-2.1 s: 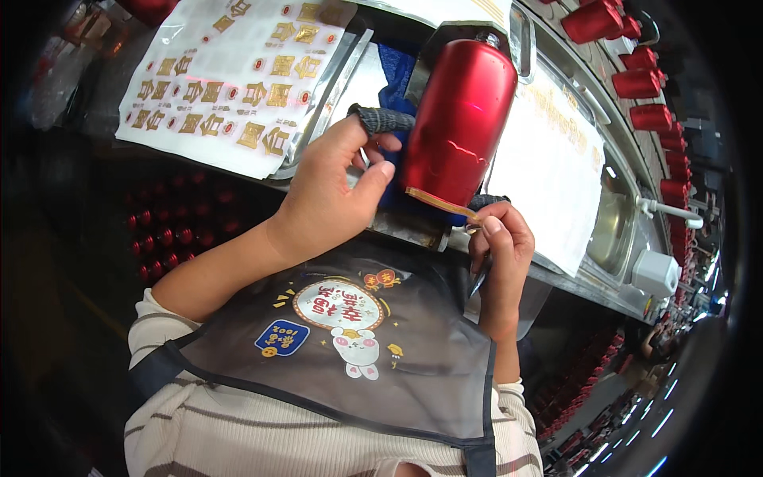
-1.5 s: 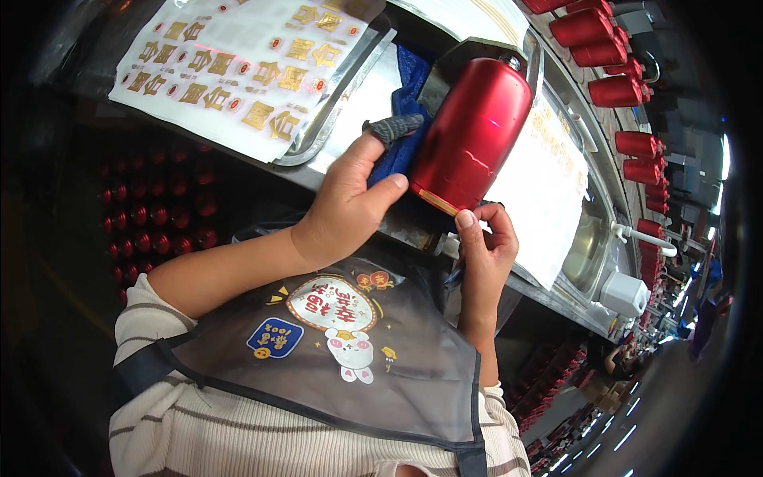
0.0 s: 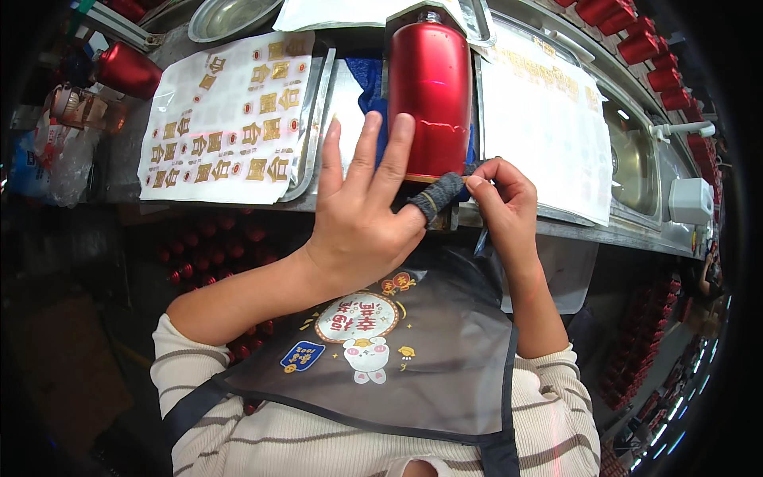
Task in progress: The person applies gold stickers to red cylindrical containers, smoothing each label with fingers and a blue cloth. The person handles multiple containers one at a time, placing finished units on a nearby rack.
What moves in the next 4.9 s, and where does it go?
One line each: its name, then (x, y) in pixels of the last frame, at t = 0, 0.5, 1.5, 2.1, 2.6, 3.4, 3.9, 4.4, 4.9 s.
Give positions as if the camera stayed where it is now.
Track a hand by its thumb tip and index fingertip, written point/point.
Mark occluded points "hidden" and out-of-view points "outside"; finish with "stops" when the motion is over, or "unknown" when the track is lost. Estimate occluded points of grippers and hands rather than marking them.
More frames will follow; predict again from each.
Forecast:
thin gold strip sticker: (424, 179) (453, 184) (438, 184) (447, 183) (436, 187) (436, 183) (430, 187) (418, 182) (428, 187)
dark blue squeegee card: (482, 242) (482, 248) (498, 253) (486, 248) (501, 267) (497, 254) (500, 266) (495, 248) (489, 254)
left hand: (411, 216)/(438, 185) (394, 203)/(430, 180) (392, 210)/(395, 180) (425, 186)/(445, 146) (383, 206)/(381, 183) (419, 196)/(450, 182) (382, 213)/(376, 180) (399, 202)/(429, 181) (386, 205)/(384, 166)
right hand: (471, 179)/(471, 185) (468, 188)/(469, 190) (481, 187)/(483, 191) (469, 186)/(471, 189) (485, 199)/(489, 204) (481, 188)/(482, 191) (480, 197)/(485, 198) (475, 187)/(480, 189) (472, 192)/(472, 194)

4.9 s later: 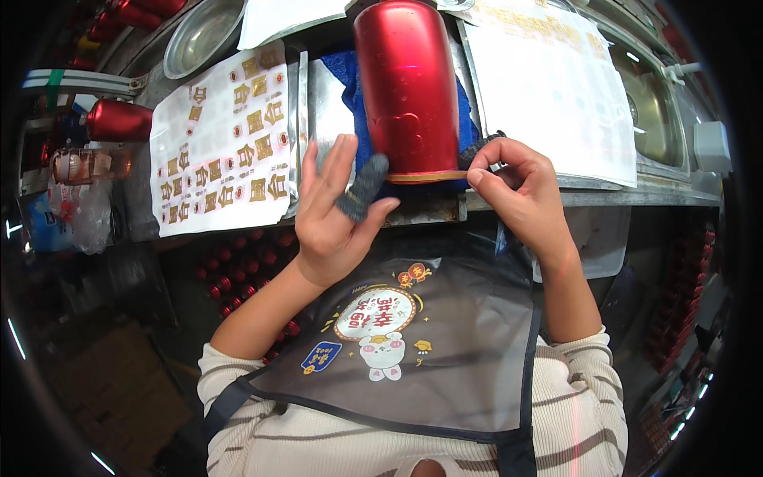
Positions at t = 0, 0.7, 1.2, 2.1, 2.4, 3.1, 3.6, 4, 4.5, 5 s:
thin gold strip sticker: (426, 178) (421, 177) (423, 181) (414, 179) (397, 175) (431, 180) (436, 178) (422, 178) (418, 181) (413, 184)
dark blue squeegee card: (501, 240) (509, 234) (501, 245) (447, 241) (457, 238) hidden hidden (444, 239) (464, 237) (536, 100)
left hand: (387, 203)/(375, 164) (405, 195)/(430, 175) (391, 207)/(375, 165) (396, 212)/(387, 181) (405, 204)/(404, 182) (390, 215)/(381, 183) (389, 209)/(386, 184) (387, 204)/(387, 182) (417, 191)/(418, 175) (398, 179)/(387, 97)
right hand: (473, 175)/(474, 177) (480, 167)/(480, 167) (471, 179)/(475, 176) (423, 172)/(465, 142) (442, 166)/(463, 143) (402, 182)/(463, 109) (410, 171)/(463, 113) (431, 167)/(461, 115) (474, 166)/(470, 132) (463, 214)/(455, 189)

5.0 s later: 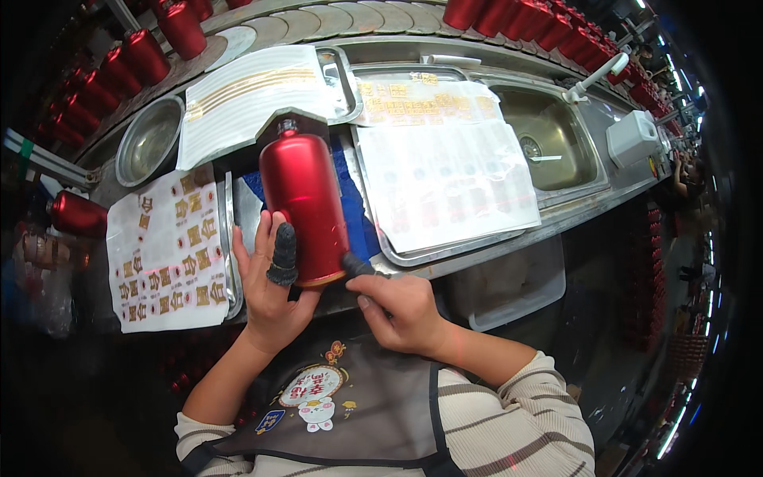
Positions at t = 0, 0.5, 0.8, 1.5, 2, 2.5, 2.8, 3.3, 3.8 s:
red metallic bottle: (304, 205) (311, 216) (316, 222) (320, 209) (314, 206) (318, 218) (308, 205) stops
thin gold strip sticker: (322, 281) (331, 293) (333, 300) (331, 290) (332, 285) (332, 281) (324, 286) stops
square gold text label: hidden hidden hidden (446, 73) (380, 133) (305, 192) (310, 191) stops
dark blue squeegee card: (428, 179) (453, 110) (452, 113) (463, 108) (460, 146) (358, 184) (376, 213) (371, 261) (371, 263)
left hand: (312, 276)/(290, 220) (328, 289)/(279, 227) (341, 301)/(286, 227) (340, 291)/(276, 213) (343, 283)/(276, 210) (306, 213)/(288, 199) (294, 212)/(279, 188) (305, 222)/(290, 200) (305, 223)/(289, 190)
right hand: (367, 297)/(355, 280) (445, 88)/(454, 85) (441, 87)/(444, 86) (451, 79)/(452, 76) (402, 109)/(381, 87) (282, 159)/(262, 156) (323, 155)/(329, 131) (318, 213)/(344, 149) (320, 210)/(346, 151)

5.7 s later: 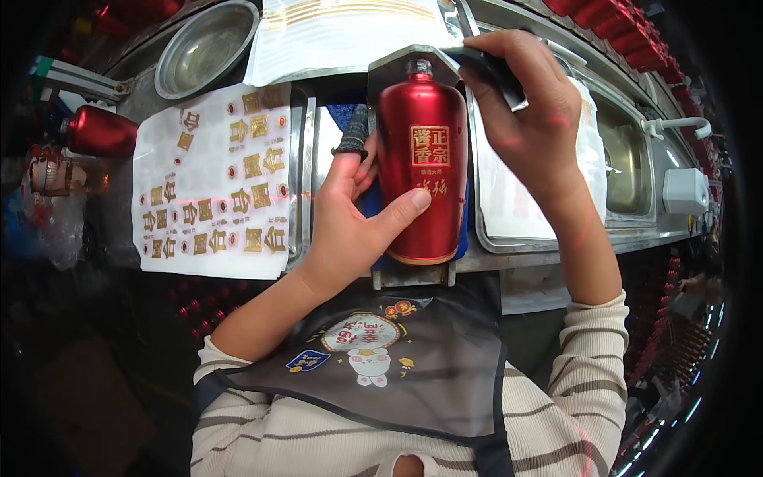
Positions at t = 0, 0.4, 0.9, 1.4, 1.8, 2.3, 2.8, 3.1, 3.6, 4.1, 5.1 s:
red metallic bottle: (422, 169) (420, 177) (418, 170) (414, 170) (426, 166) (427, 167) (439, 166) (433, 160) (429, 164) (425, 166) (419, 169)
thin gold strip sticker: (423, 260) (422, 258) (420, 257) (414, 256) (426, 255) (426, 246) (437, 237) (431, 230) (426, 238) (422, 248) (421, 253)
gold two-character label with emblem: (187, 131) (187, 131) (187, 131) (187, 131) (187, 131) (187, 131) (179, 137) (168, 138) (212, 157) (413, 248) (425, 163)
dark blue squeegee card: (479, 66) (483, 83) (487, 103) (503, 182) hidden hidden hidden hidden hidden (476, 247) (470, 239)
left hand: (428, 198)/(388, 137) (371, 178)/(390, 148) (390, 188)/(376, 130) (430, 264)/(376, 158) (440, 259)/(414, 168) (188, 160)/(173, 154) (161, 144)/(141, 154) (150, 144)/(137, 152) (159, 131)/(148, 137) (387, 215)/(405, 182) (399, 156)/(354, 99)
right hand: (473, 69)/(472, 47) (422, 114)/(410, 104) (473, 138)/(480, 121) (510, 170)/(515, 143) (452, 201)/(471, 169) (476, 176)/(480, 159) (477, 168)/(476, 151) (474, 162)/(471, 146) (482, 181)/(484, 149) (456, 190)/(462, 147) (453, 184)/(475, 119)

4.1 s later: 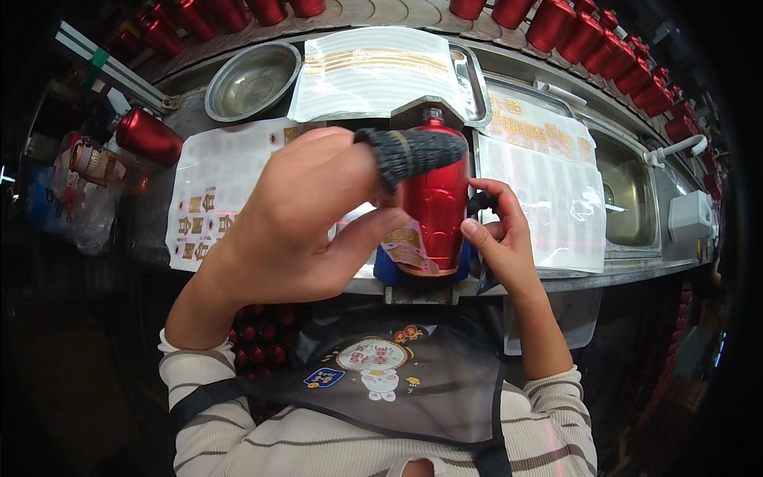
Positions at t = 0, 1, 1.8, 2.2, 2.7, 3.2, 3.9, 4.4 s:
gold two-character label with emblem: (405, 244) (435, 192) (437, 188) (436, 188) (436, 195) stops
dark blue squeegee card: (484, 278) (474, 263) hidden hidden (468, 234) (462, 224) (464, 223) (471, 217)
left hand: (388, 221)/(399, 185) (411, 184)/(376, 134) (434, 221)/(406, 170) (436, 217)/(403, 167) (430, 174)/(406, 155) (429, 148)/(406, 149) (430, 145)/(410, 145) (437, 135)/(412, 139)
right hand: (465, 221)/(474, 183) (460, 211)/(481, 153) (438, 210)/(443, 147) (442, 211)/(449, 145) (449, 175)/(463, 149) (437, 157)/(449, 141) (440, 155)/(448, 141) (444, 144)/(450, 133)

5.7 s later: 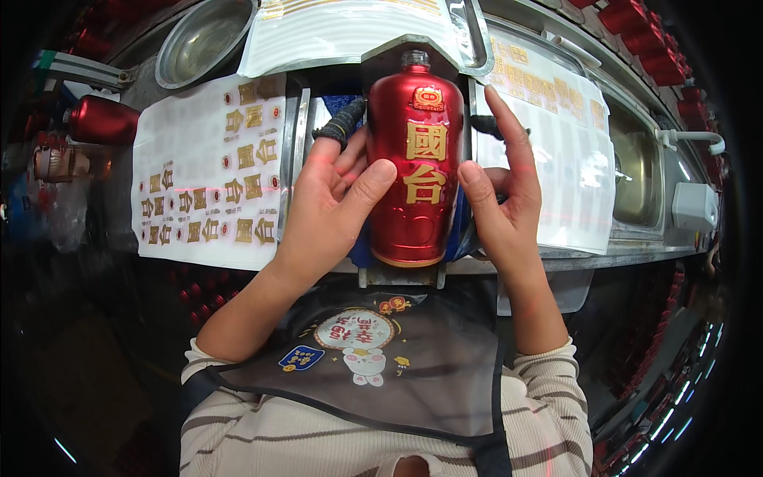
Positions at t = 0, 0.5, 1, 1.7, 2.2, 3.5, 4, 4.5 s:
red metallic bottle: (414, 167) (414, 166) (412, 166) (419, 170) (390, 160) (366, 158) (383, 142) (409, 162)
thin gold strip sticker: (408, 262) (409, 264) (409, 265) (415, 268) (386, 239) (371, 232) (372, 246) (408, 256)
gold two-character label with emblem: (426, 153) (426, 152) (427, 151) (410, 150) (374, 127) (357, 129) (374, 127) (413, 144)
dark blue squeegee card: (467, 241) (453, 244) (454, 243) hidden hidden hidden hidden (437, 189)
left hand: (403, 168)/(368, 152) (422, 196)/(382, 143) (430, 194)/(386, 146) (405, 193)/(370, 146) (357, 161)/(331, 129) (352, 166)/(325, 125) (340, 183)/(345, 139) (390, 169)/(383, 141)
right hand: (454, 169)/(478, 104) (428, 172)/(433, 103) (432, 173)/(437, 100) (426, 182)/(436, 105) (406, 162)/(421, 81) (426, 67)/(445, 44) (412, 236)/(423, 229) (456, 211)/(451, 191)

